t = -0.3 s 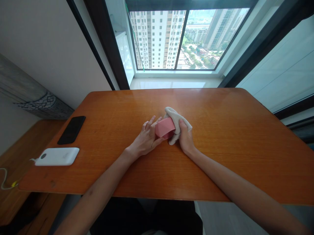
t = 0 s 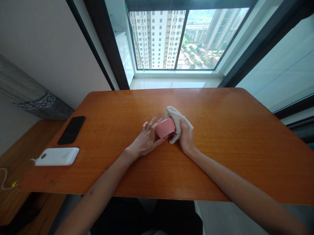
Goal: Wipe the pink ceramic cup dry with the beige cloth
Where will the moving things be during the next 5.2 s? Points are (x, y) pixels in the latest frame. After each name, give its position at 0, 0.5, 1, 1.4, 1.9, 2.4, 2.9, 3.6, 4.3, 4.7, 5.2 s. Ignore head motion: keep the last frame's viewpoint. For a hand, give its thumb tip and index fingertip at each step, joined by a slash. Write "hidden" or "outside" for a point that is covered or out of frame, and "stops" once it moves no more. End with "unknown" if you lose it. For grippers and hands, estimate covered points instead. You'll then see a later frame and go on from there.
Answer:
pink ceramic cup: (165, 128) (166, 128) (162, 131) (160, 131) (162, 130) stops
left hand: (164, 140)/(163, 123) (165, 139)/(161, 120) (168, 138)/(163, 122) (166, 136)/(161, 122) (162, 135)/(158, 122) (159, 136)/(156, 123) (157, 135)/(156, 123) (165, 136)/(162, 119) (158, 132)/(156, 122) (159, 132)/(157, 123) (156, 132)/(157, 118)
right hand: (182, 119)/(173, 118) (182, 119)/(173, 117) (177, 126)/(169, 116) (173, 129)/(166, 118) (177, 123)/(170, 115) (179, 122)/(170, 119) (178, 120)/(171, 116) (177, 122)/(170, 114) (177, 123)/(170, 116) stops

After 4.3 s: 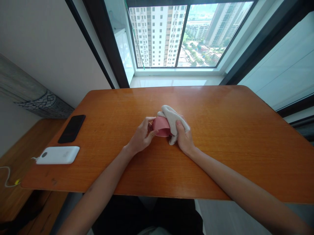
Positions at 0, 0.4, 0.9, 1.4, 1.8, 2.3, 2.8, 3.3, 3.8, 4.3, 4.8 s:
pink ceramic cup: (161, 127) (162, 127) (162, 126) (163, 125) (163, 125) (160, 127) (157, 129) (161, 126) (161, 130) (156, 133) (161, 129)
beige cloth: (173, 120) (173, 120) (173, 121) (176, 117) (178, 118) (167, 127) (166, 125) (174, 122) (171, 125) (165, 128) (172, 122)
left hand: (158, 130)/(156, 120) (159, 131)/(157, 122) (156, 131)/(157, 117) (161, 132)/(155, 113) (162, 133)/(158, 118) (159, 132)/(158, 125) (162, 134)/(157, 123) (162, 135)/(154, 123) (164, 140)/(160, 126) (163, 137)/(156, 132) (162, 137)/(156, 125)
right hand: (178, 122)/(170, 114) (179, 121)/(172, 114) (179, 120)/(172, 115) (187, 115)/(177, 114) (178, 122)/(178, 107) (157, 142)/(150, 128) (164, 133)/(159, 119) (175, 119)/(168, 112) (171, 132)/(166, 117) (161, 138)/(155, 124) (175, 121)/(166, 115)

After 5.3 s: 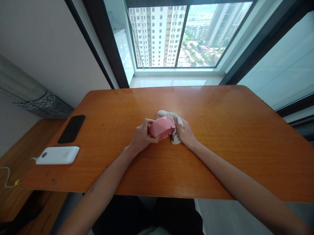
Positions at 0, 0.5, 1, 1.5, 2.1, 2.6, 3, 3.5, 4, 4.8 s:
pink ceramic cup: (162, 128) (161, 128) (154, 131) (156, 130) (159, 129) (160, 128) (161, 132) (159, 133) (164, 131) (162, 130)
beige cloth: (173, 123) (174, 122) (170, 128) (167, 127) (169, 124) (173, 125) (173, 128) (173, 129) (174, 125) (175, 125)
left hand: (159, 136)/(154, 124) (159, 136)/(153, 125) (159, 135)/(154, 127) (161, 135)/(153, 130) (161, 137)/(154, 126) (159, 137)/(152, 125) (166, 144)/(163, 124) (163, 138)/(160, 130) (166, 140)/(162, 126) (161, 137)/(158, 124)
right hand: (174, 118)/(168, 117) (173, 121)/(169, 113) (156, 143)/(153, 124) (158, 143)/(146, 131) (170, 127)/(162, 114) (174, 120)/(165, 115) (167, 134)/(162, 121) (164, 137)/(157, 123) (174, 124)/(165, 117) (174, 127)/(167, 115)

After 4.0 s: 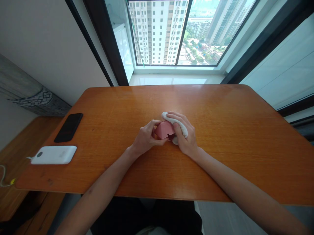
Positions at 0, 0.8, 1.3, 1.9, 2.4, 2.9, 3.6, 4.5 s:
pink ceramic cup: (165, 131) (163, 129) (162, 128) (162, 127) (159, 128) (156, 129) (161, 123) (164, 129)
beige cloth: (176, 125) (176, 125) (169, 128) (176, 127) (167, 129) (167, 126) (175, 125) (175, 125)
left hand: (167, 140)/(162, 125) (161, 137)/(159, 124) (161, 136)/(155, 128) (160, 136)/(154, 125) (157, 133)/(153, 127) (161, 136)/(155, 124) (159, 131)/(153, 120) (165, 139)/(163, 123)
right hand: (175, 124)/(166, 117) (175, 127)/(168, 114) (158, 142)/(151, 130) (177, 117)/(166, 116) (156, 148)/(148, 133) (164, 135)/(157, 121) (176, 117)/(168, 112) (174, 128)/(168, 114)

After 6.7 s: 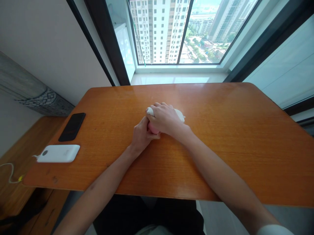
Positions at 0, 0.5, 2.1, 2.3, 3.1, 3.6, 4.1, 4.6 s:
pink ceramic cup: (154, 129) hidden hidden hidden (156, 121) (155, 121) (154, 121) (153, 121)
beige cloth: (166, 115) (161, 117) (162, 113) (159, 117) (162, 114) (164, 112) (164, 114) (162, 114)
left hand: (158, 132)/(152, 124) (153, 123)/(149, 122) (154, 128)/(148, 122) unknown
right hand: (149, 114)/(151, 118) (140, 118)/(143, 114) (143, 114)/(144, 115) (136, 128)/(137, 121) unknown

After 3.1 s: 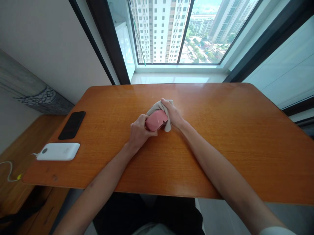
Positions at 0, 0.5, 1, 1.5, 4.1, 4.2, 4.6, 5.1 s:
left hand: (154, 129)/(149, 122) (156, 128)/(149, 122) (158, 127)/(155, 120) (156, 124)/(152, 118) (156, 124)/(152, 118) (156, 124)/(151, 118) (154, 123)/(149, 118) (155, 124)/(153, 118)

